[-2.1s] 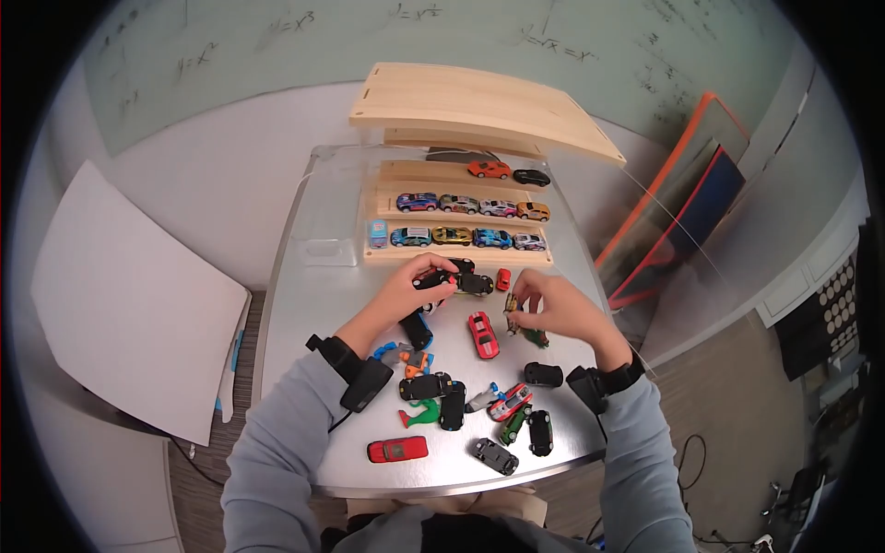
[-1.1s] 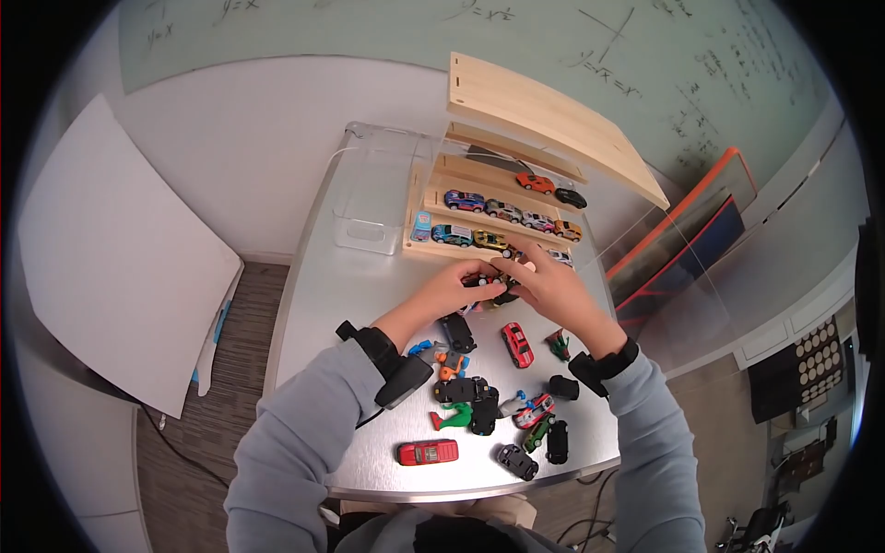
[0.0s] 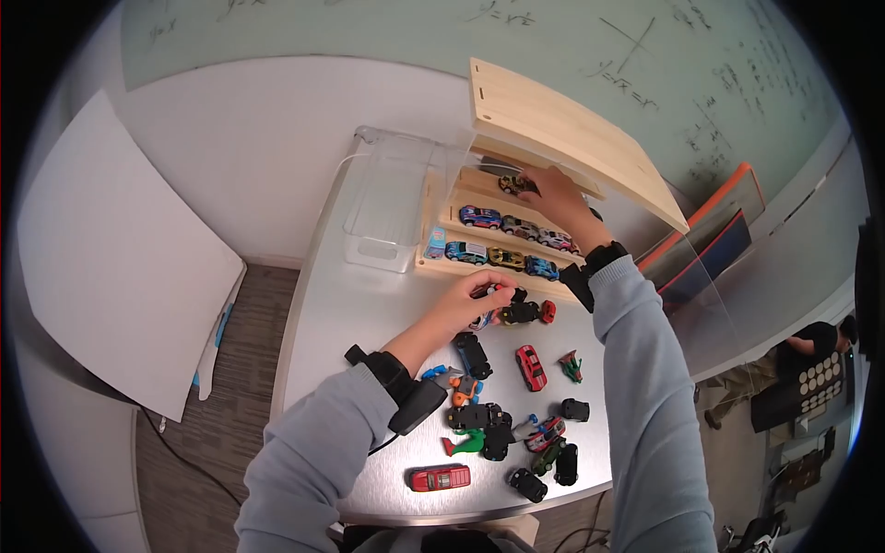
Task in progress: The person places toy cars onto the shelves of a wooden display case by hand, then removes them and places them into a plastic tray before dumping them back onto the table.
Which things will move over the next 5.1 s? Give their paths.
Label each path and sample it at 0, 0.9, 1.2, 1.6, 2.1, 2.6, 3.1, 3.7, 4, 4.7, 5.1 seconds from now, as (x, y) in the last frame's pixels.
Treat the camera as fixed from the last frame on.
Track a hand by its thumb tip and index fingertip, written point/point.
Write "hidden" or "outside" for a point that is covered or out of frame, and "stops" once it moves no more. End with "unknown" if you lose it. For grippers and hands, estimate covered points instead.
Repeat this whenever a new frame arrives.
camouflage toy car: (516, 185) (508, 181) (515, 184) (499, 178) (499, 178) (499, 178) (506, 180) (513, 182) (516, 183) stops
red, white and blue toy race car: (483, 318) (490, 303) (483, 292) (492, 284) (495, 267) (525, 186) (486, 167) (482, 173) stops
left hand: (510, 290)/(513, 288) (490, 264)/(513, 284) (476, 258)/(504, 271) (490, 268)/(498, 255) (496, 273)/(502, 249) (499, 277)/(507, 256) (499, 277)/(511, 262) stops
right hand: (520, 196)/(523, 177) (519, 195)/(517, 173) (525, 197)/(520, 175) (501, 277)/(506, 242) (503, 293)/(501, 257) (525, 202)/(527, 178) (481, 181)/(486, 156) (480, 183)/(486, 160) (510, 196)/(515, 174) (519, 189)/(519, 168) (485, 186)/(484, 165)

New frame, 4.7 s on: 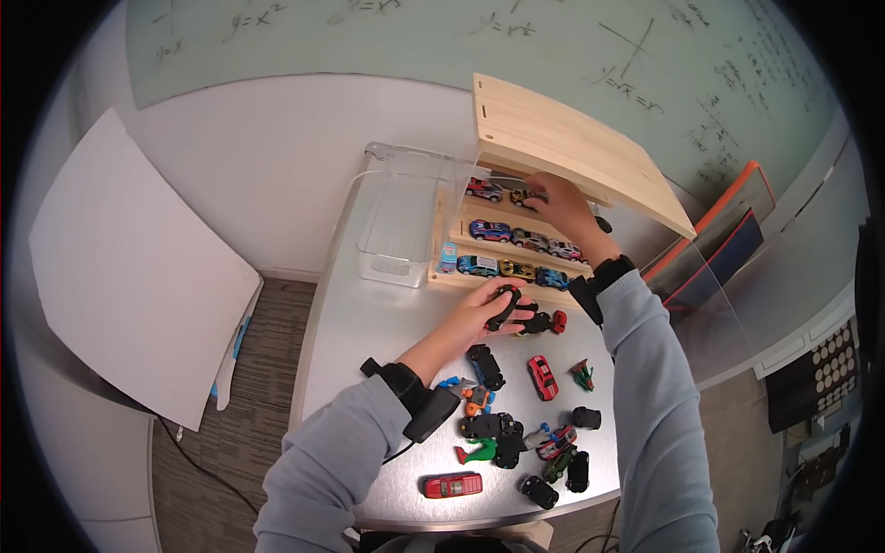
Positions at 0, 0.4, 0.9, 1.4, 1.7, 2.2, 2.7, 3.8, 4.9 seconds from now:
dark red toy car with black underside: (503, 307) (501, 306) (493, 293) (518, 290) (517, 295) (568, 231) hidden hidden hidden
yellow toy car with black underside: (534, 322) (534, 322) (534, 322) (534, 322) (534, 322) (534, 322) (534, 322) (537, 325) (504, 328)
left hand: (509, 291)/(522, 283) (507, 291)/(519, 279) (484, 271)/(505, 269) (505, 288)/(510, 273) (503, 292)/(506, 280) (509, 300)/(515, 290) (512, 311)/(521, 304) (519, 334)/(524, 312) (510, 290)/(515, 303)
right hand: (526, 203)/(526, 182) (493, 201)/(491, 180) (507, 251)/(511, 240) (516, 297)/(526, 291) (522, 308)/(533, 300) (564, 246)/(561, 226) (600, 181)/(597, 166) (543, 337)/(540, 314) (525, 327)/(528, 294)

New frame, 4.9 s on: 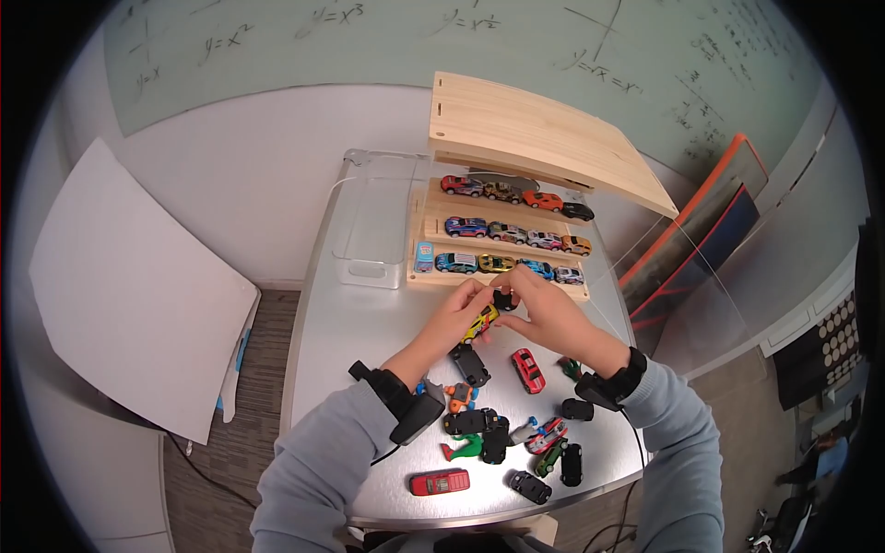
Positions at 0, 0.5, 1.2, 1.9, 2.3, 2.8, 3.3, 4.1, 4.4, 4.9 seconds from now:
yellow toy car with black underside: (480, 324) (479, 328) hidden hidden (554, 174) stops
silver and yellow toy car with black underside: (505, 299) (505, 299) (505, 299) (505, 299) (496, 299) (504, 291) (515, 228) (513, 162) stops
blue toy car with black underside: (469, 365) (469, 365) (469, 365) (469, 365) (469, 365) (469, 365) (469, 365) (469, 365) (469, 365) (492, 356)
left hand: (485, 285)/(493, 298) (461, 271)/(488, 274) (461, 269)/(501, 284) (463, 269)/(504, 292) (463, 271)/(488, 282) (481, 283)/(495, 282) (468, 272)/(487, 274) (473, 276)/(496, 292) (494, 324)/(498, 326) (492, 367)/(506, 357)
right hand: (501, 321)/(501, 288) (492, 340)/(487, 312) unknown

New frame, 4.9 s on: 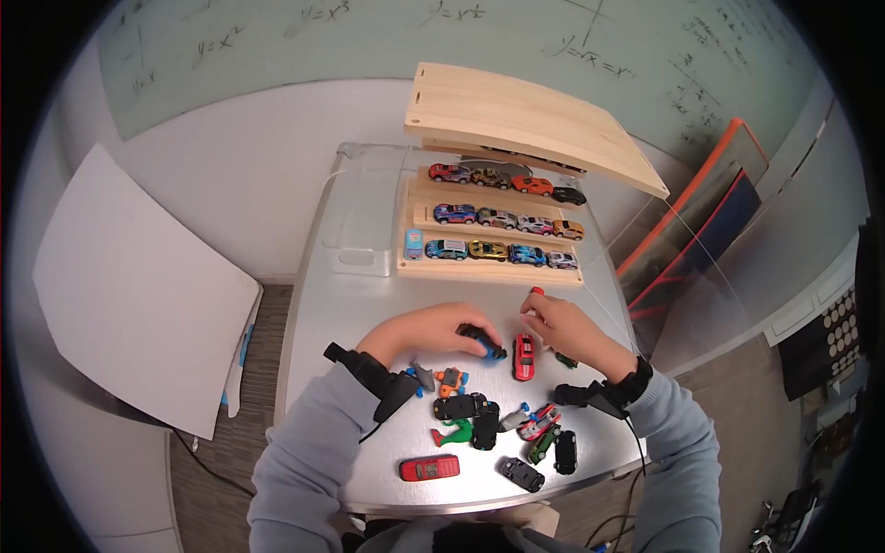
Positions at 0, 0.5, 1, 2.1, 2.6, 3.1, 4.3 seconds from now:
red striped toy sports car: (524, 357) (513, 294) hidden hidden (460, 141) stops
blue toy car with black underside: (481, 341) (470, 283) (471, 281) (555, 295) (585, 279) (580, 287) (575, 288)
gray and blue toy figure: (420, 377) (420, 377) (420, 377) (420, 377) (428, 381) (406, 326) hidden
left hand: (481, 351)/(495, 342) (467, 277)/(477, 275) (470, 283)/(472, 269) (472, 337)/(471, 308) (440, 396)/(457, 368) (432, 308)/(428, 312) (445, 210)/(444, 199)
right hand: (530, 329)/(526, 312) (530, 292)/(522, 279) (471, 131)/(475, 119) (556, 306)/(547, 286) (593, 290)/(584, 275) (589, 295)/(580, 281) (584, 297)/(574, 283)

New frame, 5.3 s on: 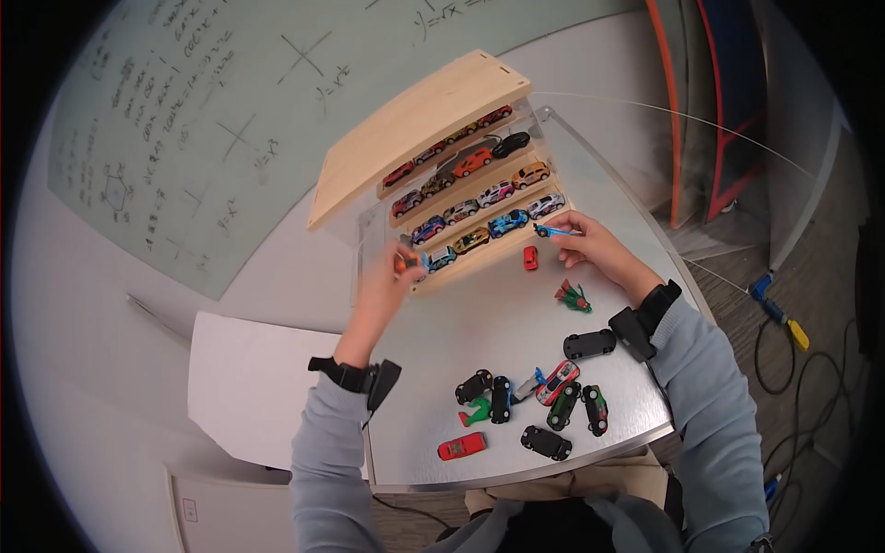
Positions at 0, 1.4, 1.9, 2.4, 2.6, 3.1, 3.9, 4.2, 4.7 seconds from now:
orange toy figure: (405, 261) (388, 212) stops
white and yellow toy car with black underside: (474, 386) (482, 381) (475, 363) (468, 345) (465, 338) stops
clear plastic tray: (380, 263) (380, 263) (380, 263) (380, 263) (380, 263) (380, 263) (380, 263) (380, 263) (380, 286)
curved green toy figure: (477, 411) (477, 411) (465, 383) stops
left hand: (422, 274)/(406, 261) (485, 398)/(479, 369) (506, 322)/(503, 287) (516, 259)/(516, 250) (425, 200)/(427, 192) (376, 189)/(373, 171) (388, 195)/(379, 192) (375, 289)/(354, 299) (384, 341)/(374, 335)

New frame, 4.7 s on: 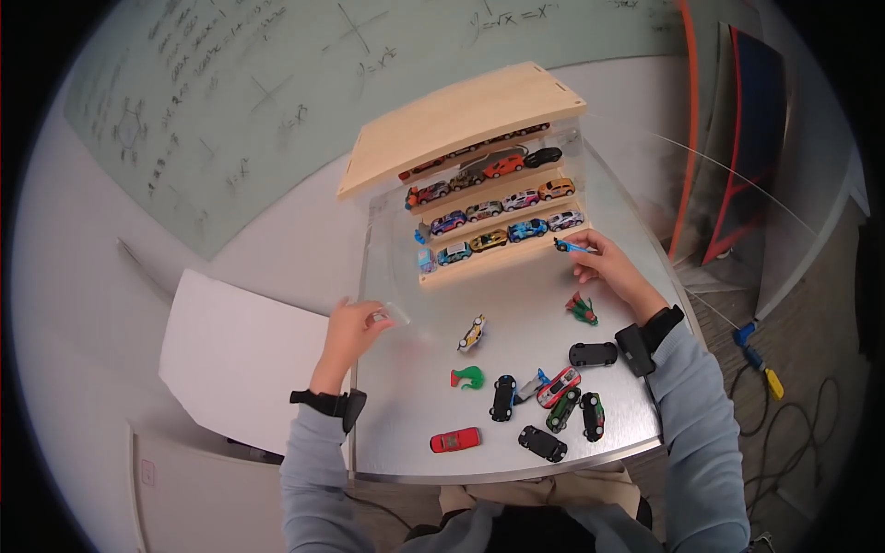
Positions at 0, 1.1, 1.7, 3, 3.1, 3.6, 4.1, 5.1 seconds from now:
blue toy car with black underside: (573, 247) (570, 247) hidden (568, 247) (565, 249) (577, 456) (585, 456) (600, 455)
clear plastic tray: (391, 270) (450, 506) (532, 459) (531, 468) (528, 461) (519, 453) (529, 450) (529, 450)
long red toy sedan: (455, 441) (455, 441) (455, 441) (455, 441) (438, 423) (424, 409) (431, 407) (579, 462)
black overturned toy car: (542, 442) (542, 442) (541, 418) (543, 409) (543, 405) stops
left hand: (389, 324)/(381, 317) (301, 501)/(303, 468) (451, 448)/(439, 433) (439, 460)/(432, 463) (439, 451)/(431, 453) (411, 441)/(432, 423) (411, 416)/(418, 396) (559, 447)/(573, 434)

